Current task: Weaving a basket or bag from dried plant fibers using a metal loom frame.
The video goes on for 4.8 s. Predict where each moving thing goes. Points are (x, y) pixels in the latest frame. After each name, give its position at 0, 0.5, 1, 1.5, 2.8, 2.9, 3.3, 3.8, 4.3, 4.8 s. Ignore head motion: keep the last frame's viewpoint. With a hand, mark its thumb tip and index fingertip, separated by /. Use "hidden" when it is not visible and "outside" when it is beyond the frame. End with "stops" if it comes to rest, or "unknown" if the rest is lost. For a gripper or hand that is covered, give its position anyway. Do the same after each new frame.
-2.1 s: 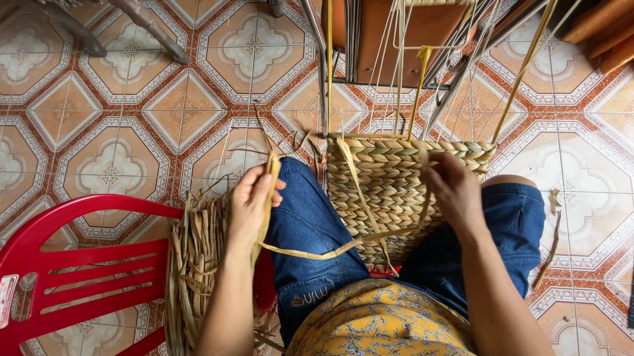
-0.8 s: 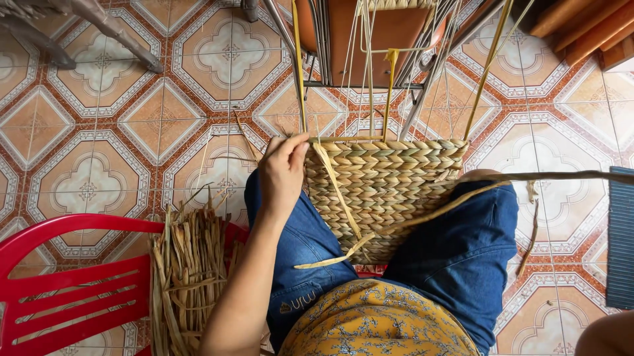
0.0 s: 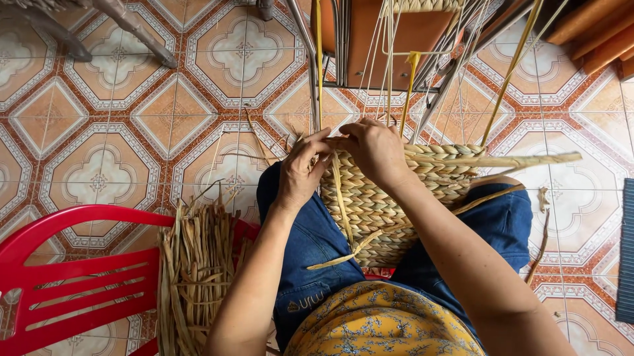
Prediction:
long thick dried fiber strand: (466, 161) (443, 153) (458, 160) (461, 182) (456, 212) (462, 194) (459, 108) (513, 127) (469, 183) (444, 171)
pale dried fiber strand: (341, 198) (341, 198) (363, 152) (397, 92) (365, 158) (362, 157) (449, 160) (368, 170) (368, 167) (358, 167)
left hand: (331, 155)/(327, 150) (334, 136)/(330, 130) (343, 142)/(349, 144) (336, 138)/(338, 138) (351, 136)/(345, 135) (352, 141)/(351, 138) (352, 139)/(348, 143) (353, 140)/(357, 138) (362, 135)/(364, 135) (360, 137)/(357, 134)
right hand: (336, 143)/(345, 134) (342, 163)/(355, 163) (377, 146)/(376, 144) (353, 134)/(357, 132) (364, 174)/(382, 153) (371, 166)/(382, 153) (370, 156)/(373, 145) (388, 145)/(376, 150) (378, 157)/(390, 149) (364, 182)/(372, 179)

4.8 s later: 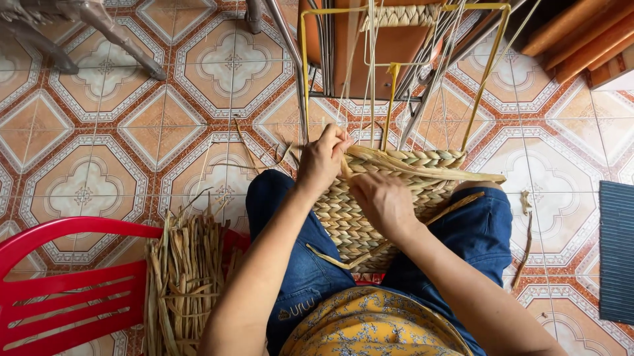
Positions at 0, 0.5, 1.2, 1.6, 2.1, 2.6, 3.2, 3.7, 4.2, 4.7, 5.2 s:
long thick dried fiber strand: (431, 172) (448, 177) (474, 180) (473, 182) (462, 152) (477, 85) (405, 160) (410, 159) (404, 156) (452, 171) (407, 163)
pale dried fiber strand: (347, 170) (414, 97) (378, 176) (377, 175) (382, 168) (388, 158) (404, 183) (413, 191) hidden hidden hidden
left hand: (349, 141)/(347, 139) (350, 143)/(347, 144) (364, 145)/(366, 144) (344, 139)/(343, 132) (374, 146)/(367, 146) (359, 141)/(363, 143) (381, 144)/(380, 149) (364, 136)/(363, 126) (370, 140)/(366, 139) (374, 143)/(365, 150) (374, 140)/(375, 141)
right hand: (354, 185)/(362, 181) (369, 151)/(371, 145) (393, 157)/(402, 147) (387, 161)/(399, 158) (381, 148)/(385, 134) (399, 107)/(394, 113) (406, 154)/(412, 147) (420, 166)/(420, 151) (418, 179)/(413, 173) (379, 120)/(380, 111) (401, 118)/(399, 104)

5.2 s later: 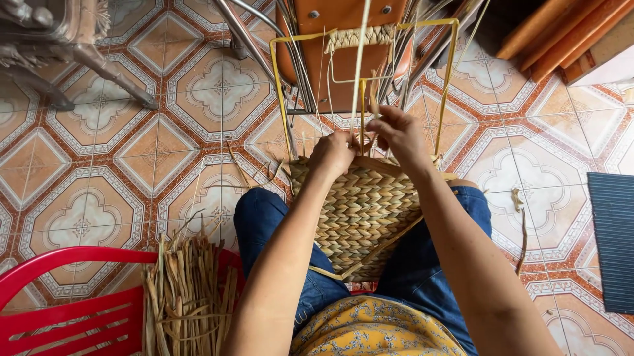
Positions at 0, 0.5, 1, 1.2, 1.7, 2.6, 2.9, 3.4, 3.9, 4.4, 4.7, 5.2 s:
long thick dried fiber strand: (388, 168) (408, 179) (441, 156) (456, 122) (429, 91) (402, 158) (398, 158) (444, 174) (400, 162) (400, 165) (411, 159) (411, 159)
pale dried fiber strand: hidden hidden hidden hidden (386, 200) (398, 192) hidden hidden hidden hidden hidden hidden
left hand: (354, 149)/(355, 150) (336, 151)/(336, 141) (370, 155)/(370, 157) (365, 149)/(366, 152) (365, 147)/(364, 145) (374, 144)/(376, 143) (380, 162)/(385, 158) (372, 149)/(377, 149) (377, 146)/(381, 145) (371, 152)/(371, 141) (360, 168)/(365, 156) (186, 260)/(179, 260)
right hand: (376, 126)/(374, 113) (429, 154)/(420, 147) (433, 164)/(436, 154) (397, 166)/(394, 163) (405, 152)/(400, 158) (417, 173)/(420, 152) (407, 170)/(400, 166) (383, 161)/(385, 155) (412, 156)/(430, 157) (432, 195)/(430, 190) (478, 346)/(468, 321) (489, 339)/(481, 322)

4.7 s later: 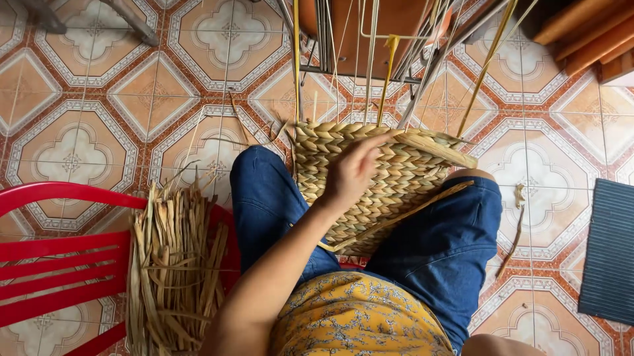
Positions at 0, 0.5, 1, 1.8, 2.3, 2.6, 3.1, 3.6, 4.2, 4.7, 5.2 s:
woven panel on yellow metal frame: (372, 166) (372, 166) (372, 166) (372, 166) (369, 167) (366, 165) (363, 165) (366, 167) (365, 167) (357, 169) (357, 167)
long thick dried fiber strand: (436, 150) (436, 150) (436, 150) (436, 150) (416, 146) (405, 143) (402, 142) hidden hidden hidden hidden
tapered dried fiber strand: hidden hidden (171, 229) (575, 156) (490, 168) (480, 158) (416, 132) (466, 96) (495, 138) (425, 140) (418, 135)
left hand: (373, 152)/(380, 140) (181, 226)/(174, 225) (180, 231)/(176, 226) (372, 172)/(373, 164) (396, 132)/(395, 129) (386, 142)/(386, 139) (391, 119)/(385, 114) (395, 128)/(390, 132) (400, 128)/(402, 131) (398, 122)/(399, 125) (406, 127)/(405, 120)
right hand: (489, 349)/(479, 322) (480, 336)/(474, 319) (536, 329)/(511, 281) (585, 173)/(584, 161) (437, 137)/(440, 131) (405, 130)/(405, 120) (410, 149)/(423, 134) (424, 129)/(427, 121) (449, 130)/(430, 128) (441, 146)/(450, 147) (417, 151)/(426, 146)

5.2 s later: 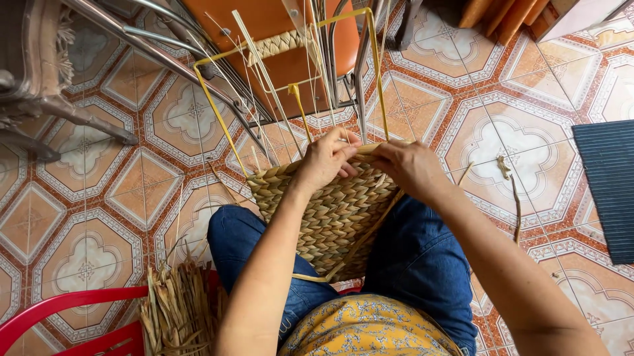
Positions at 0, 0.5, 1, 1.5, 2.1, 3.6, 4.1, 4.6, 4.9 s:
tapered dried fiber strand: (369, 149) (428, 162) (378, 161) (383, 156) (383, 142) (398, 143) stops
left hand: (354, 146)/(353, 139) (351, 149)/(349, 149) (357, 140)/(364, 141) (352, 143)/(350, 139) (371, 148)/(375, 143) (380, 144)/(385, 140) (363, 143)/(364, 136) (387, 142)/(386, 144) (384, 143)/(377, 148)
right hand: (371, 165)/(380, 157) (367, 149)/(371, 146) (374, 147)/(374, 136) (391, 147)/(405, 143) (383, 136)/(393, 139) (409, 145)/(409, 134) (409, 150)/(417, 146) (405, 144)/(408, 133) (409, 133)/(406, 129)

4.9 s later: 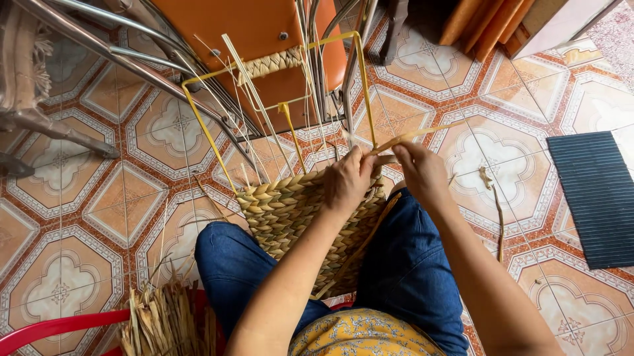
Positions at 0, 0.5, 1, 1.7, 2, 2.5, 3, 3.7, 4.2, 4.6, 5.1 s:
tapered dried fiber strand: (386, 159) (383, 166) (386, 162) (389, 161) (388, 156) hidden hidden (342, 227) (336, 249) (350, 253) (346, 251)
left hand: (373, 156)/(367, 161) (365, 149)/(366, 151) (367, 149)/(369, 152) (373, 147)/(377, 150) (371, 146)/(371, 148) (367, 151)/(367, 144) (361, 135)/(355, 135) (338, 227)/(347, 235) (359, 160)/(359, 149) (369, 163)/(370, 154) (336, 185)/(320, 172)
right hand: (398, 147)/(394, 142) (381, 142)/(376, 127) (416, 129)/(409, 125) (391, 161)/(388, 146) (388, 159)/(389, 148) (375, 150)/(379, 141) (376, 158)/(370, 139) (384, 163)/(379, 151) (372, 152)/(369, 143) (368, 153)/(367, 149) (370, 146)/(373, 143)

